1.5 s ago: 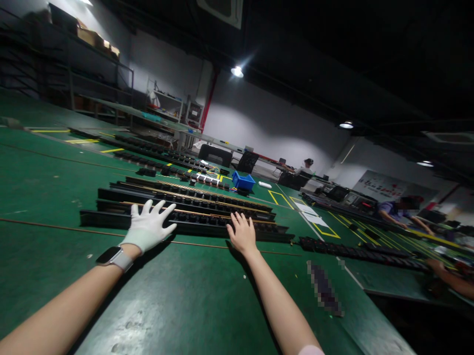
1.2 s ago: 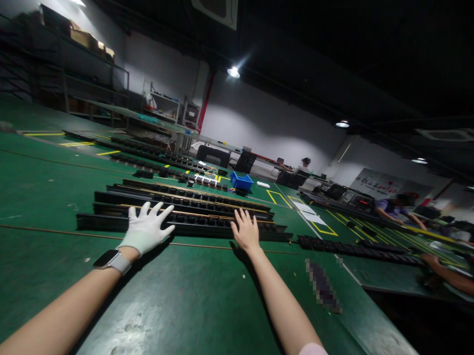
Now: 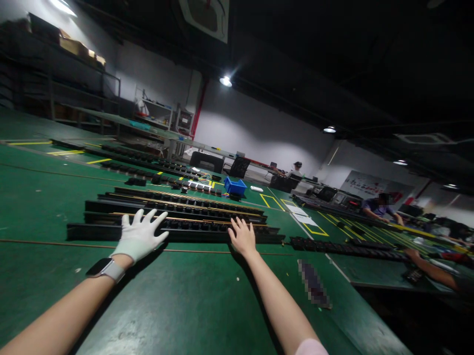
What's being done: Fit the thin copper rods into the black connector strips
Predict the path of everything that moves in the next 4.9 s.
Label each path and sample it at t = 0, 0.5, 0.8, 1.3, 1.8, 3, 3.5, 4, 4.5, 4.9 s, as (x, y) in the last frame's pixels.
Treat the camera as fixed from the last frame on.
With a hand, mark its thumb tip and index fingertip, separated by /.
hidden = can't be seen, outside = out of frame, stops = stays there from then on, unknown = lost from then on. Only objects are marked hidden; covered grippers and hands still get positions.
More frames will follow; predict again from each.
thin copper rod: (159, 249) (159, 249) (159, 249) (159, 249) (159, 249) (159, 249) (125, 248) (144, 230) (154, 217) (155, 219)
left hand: (166, 232)/(165, 214) (166, 232)/(165, 214) (166, 231)/(165, 214) (167, 231)/(166, 214) (166, 231)/(166, 214) (166, 231)/(165, 213) (182, 250)/(185, 240) (144, 228)/(137, 234) (112, 213)/(102, 215) (116, 214)/(103, 212)
right hand: (229, 230)/(231, 219) (236, 229)/(239, 220) (237, 228)/(239, 220) (243, 228)/(245, 220) (244, 227)/(246, 220) (249, 228)/(250, 222) (247, 253)/(247, 256) (265, 234)/(265, 234) (275, 229)/(276, 230) (274, 228)/(275, 230)

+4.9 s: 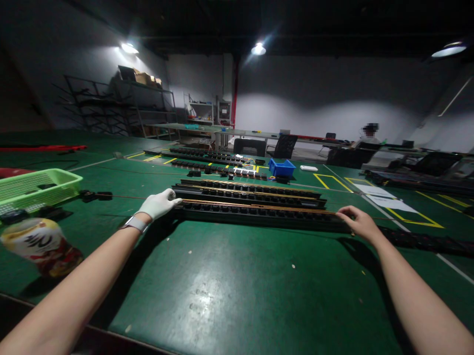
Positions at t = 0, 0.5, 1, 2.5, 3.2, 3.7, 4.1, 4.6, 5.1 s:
left hand: (182, 199)/(174, 198) (185, 199)/(175, 198) (181, 198)/(170, 196) (178, 198)/(168, 198) (180, 200)/(170, 199) (178, 198)/(169, 196) (180, 198)/(172, 194) (198, 211)/(199, 196) (198, 213)/(198, 197)
right hand: (336, 213)/(339, 215) (335, 214)/(338, 215) (341, 214)/(342, 216) (340, 213)/(339, 216) (340, 214)/(339, 216) (339, 214)/(339, 216) (340, 214)/(340, 216) (341, 214)/(340, 216) (306, 203)/(303, 196)

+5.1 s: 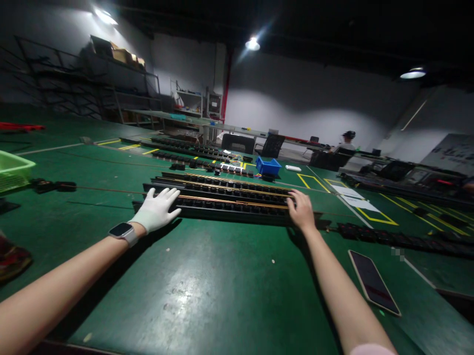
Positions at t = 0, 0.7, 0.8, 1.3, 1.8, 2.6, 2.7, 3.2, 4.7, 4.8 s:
right hand: (289, 201)/(287, 194) (203, 209)/(204, 197) (203, 209)/(204, 197) (204, 209)/(204, 197) (180, 206)/(187, 194) (188, 204)/(195, 195) (188, 205)/(195, 195) (199, 207)/(204, 196) (219, 209)/(223, 197) (223, 208)/(228, 195)

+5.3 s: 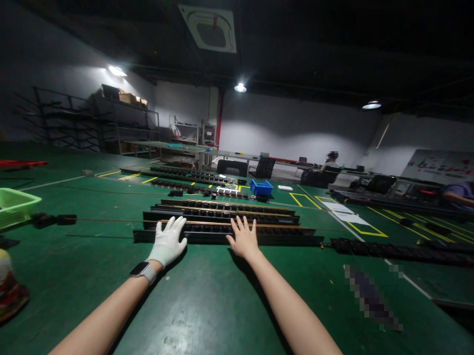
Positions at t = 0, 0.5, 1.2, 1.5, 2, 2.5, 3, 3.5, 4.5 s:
right hand: (227, 235)/(231, 219) (232, 234)/(236, 220) (244, 233)/(246, 220) (249, 232)/(249, 221) (257, 231)/(255, 221) (257, 233)/(257, 221) (262, 231)/(261, 218) (265, 231)/(264, 221) (274, 231)/(272, 222)

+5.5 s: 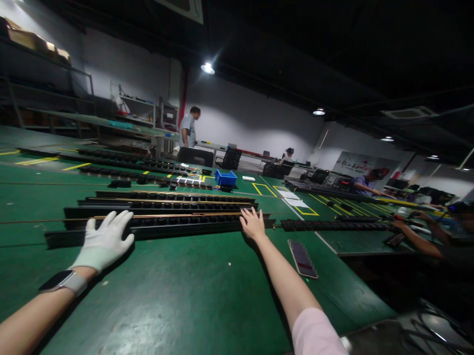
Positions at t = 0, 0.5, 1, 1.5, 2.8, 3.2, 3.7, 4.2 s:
right hand: (242, 218)/(241, 210) (254, 223)/(251, 208) (252, 226)/(248, 210) (245, 224)/(241, 209) (228, 225)/(224, 209) (222, 227)/(217, 211) (213, 227)/(209, 210) (201, 227)/(197, 210)

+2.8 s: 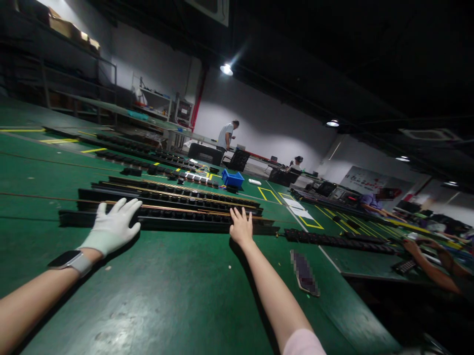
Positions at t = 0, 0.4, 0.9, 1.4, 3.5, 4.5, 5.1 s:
right hand: (232, 226)/(230, 209) (225, 227)/(223, 210) (217, 225)/(214, 208) (206, 224)/(203, 207) (194, 211)/(202, 212) (195, 211)/(200, 213) (201, 211)/(204, 212)

